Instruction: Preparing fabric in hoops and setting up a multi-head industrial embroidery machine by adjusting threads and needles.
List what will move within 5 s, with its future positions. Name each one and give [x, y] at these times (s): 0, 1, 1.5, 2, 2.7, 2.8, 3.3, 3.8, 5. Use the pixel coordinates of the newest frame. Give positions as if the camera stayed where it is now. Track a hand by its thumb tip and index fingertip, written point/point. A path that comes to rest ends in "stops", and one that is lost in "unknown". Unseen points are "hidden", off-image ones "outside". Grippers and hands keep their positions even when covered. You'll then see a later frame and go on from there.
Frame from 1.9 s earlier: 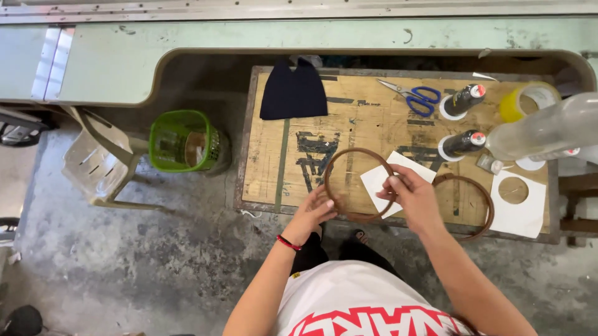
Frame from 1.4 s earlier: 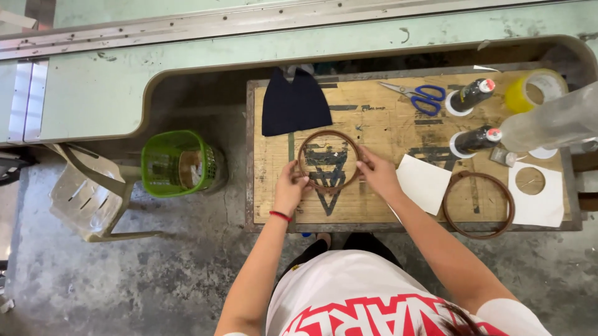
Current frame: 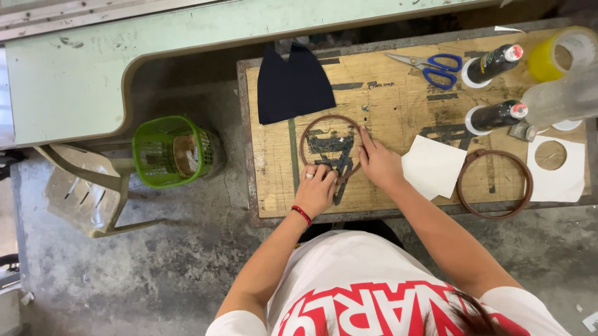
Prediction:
brown inner hoop ring: [332, 147] [331, 147] [330, 147] [402, 129] stops
navy fabric piece: [293, 87] [293, 87] [293, 87] [293, 87] [293, 87] [293, 87] [295, 83] [299, 78] [330, 155]
left hand: [335, 180]/[335, 177] [336, 181]/[334, 179] [337, 186]/[335, 179] [301, 123]/[300, 99] [298, 120]/[296, 102] [298, 119]/[296, 102] [298, 110]/[296, 108] [304, 103]/[304, 102] [296, 143]/[293, 129]
right hand: [360, 151]/[359, 127] [355, 152]/[359, 127] [359, 157]/[360, 131] [433, 129]/[448, 115] [412, 145]/[418, 140] [408, 145]/[415, 139] [402, 149]/[407, 141] [386, 147]/[402, 113] [363, 140]/[368, 140]

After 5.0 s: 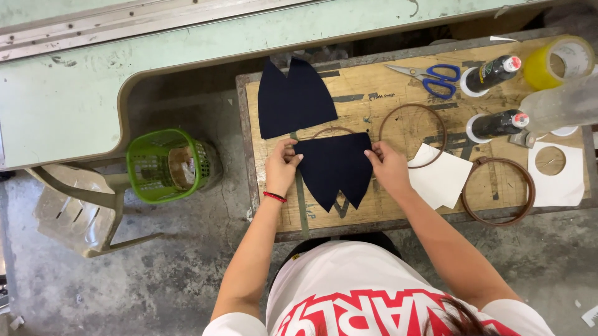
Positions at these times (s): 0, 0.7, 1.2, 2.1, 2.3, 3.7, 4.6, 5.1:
brown outer hoop ring with screw: [335, 158] [335, 158] [335, 158] [335, 158] [335, 158] [335, 158] [358, 230] outside
brown inner hoop ring: [413, 136] [355, 138] [335, 159] [334, 159] [334, 159] [333, 155] [366, 240] outside
navy fabric piece: [335, 168] [335, 168] [335, 168] [334, 169] [334, 169] [332, 164] [359, 243] outside
left hand: [299, 157]/[296, 143] [300, 158]/[294, 142] [299, 155]/[292, 138] [321, 151]/[313, 135] [321, 153]/[313, 135] [337, 153]/[318, 127] [341, 200]/[346, 190] outside/[411, 330]
right hand: [367, 152]/[371, 151] [370, 176]/[361, 171] [354, 178]/[352, 173] [339, 151]/[349, 129] [340, 151]/[349, 129] [336, 152]/[345, 127] [376, 216]/[374, 207] outside

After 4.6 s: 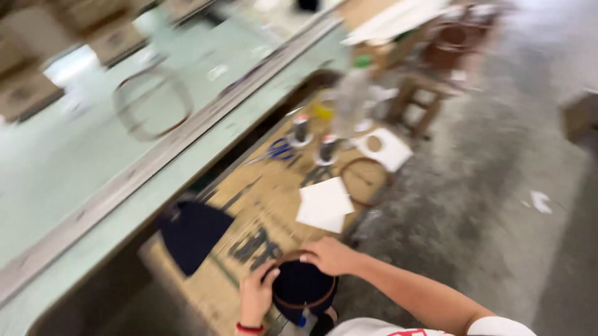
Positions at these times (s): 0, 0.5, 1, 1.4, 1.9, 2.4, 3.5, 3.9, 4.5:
brown outer hoop ring with screw: [305, 281] outside outside outside outside outside outside outside outside
brown inner hoop ring: [305, 280] outside outside outside outside outside outside outside outside
navy fabric piece: [304, 287] outside outside outside outside outside outside outside outside
left hand: [277, 271]/[276, 260] [423, 327]/[409, 324] outside outside outside outside outside outside outside
right hand: [301, 257]/[298, 253] outside outside outside outside outside outside outside outside

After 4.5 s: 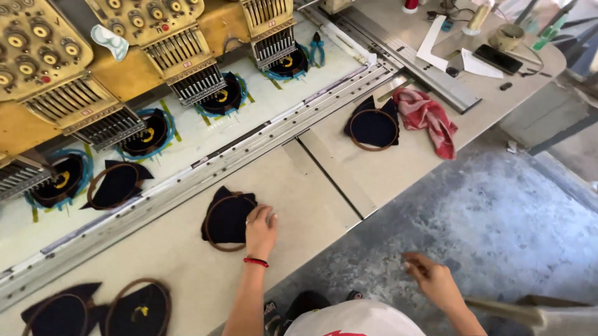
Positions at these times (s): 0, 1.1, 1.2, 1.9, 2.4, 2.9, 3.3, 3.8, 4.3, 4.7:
left hand: [273, 216]/[272, 208] [292, 31]/[289, 26] [285, 12]/outside [274, 3]/outside [276, 10]/[277, 13] [290, 40]/[283, 39] [285, 36]/[282, 41] [297, 60]/[295, 60] [288, 58]/[292, 59] [286, 58]/[291, 58]
right hand: [409, 265]/[404, 258] [405, 149]/[399, 152] [399, 143]/[392, 145] [374, 125]/[365, 128] [378, 121]/[370, 122] [371, 113]/[365, 111] stops

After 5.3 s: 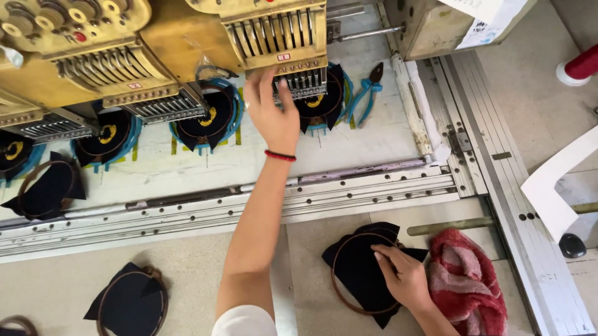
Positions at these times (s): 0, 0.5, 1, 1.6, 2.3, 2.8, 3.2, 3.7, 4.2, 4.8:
thin yellow embroidery thread: hidden hidden hidden [310, 81] [311, 80] [307, 77] [303, 118] [318, 102] stops
left hand: [281, 80]/[278, 68] [273, 55]/[291, 47] [321, 126]/[323, 128] [296, 82]/[309, 85] [309, 88]/[306, 88] [302, 78]/[301, 86] [309, 129]/[307, 131] [314, 107]/[313, 109] [311, 103]/[307, 112] [311, 101]/[308, 111]
right hand: [378, 257]/[374, 246] [393, 228]/[385, 219] [309, 147]/[301, 124] [310, 65]/[310, 71] [310, 65]/[310, 68] [308, 65]/[308, 70] [319, 131]/[305, 120] [318, 91]/[317, 94] stops

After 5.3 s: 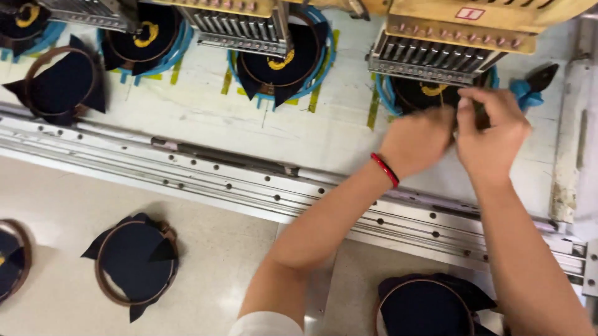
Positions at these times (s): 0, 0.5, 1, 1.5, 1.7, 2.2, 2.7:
thin yellow embroidery thread: [443, 101] [437, 103] [432, 100] [432, 89] stops
left hand: [444, 130]/[442, 125] [436, 136]/[440, 135] [425, 123]/[434, 125] [419, 88]/[427, 88] [418, 91]/[426, 87] stops
right hand: [465, 101]/[459, 93] [433, 156]/[424, 153] [416, 202]/[409, 185] [440, 95]/[438, 95] [436, 88]/[435, 92] [438, 91]/[436, 99] [439, 91]/[436, 100]

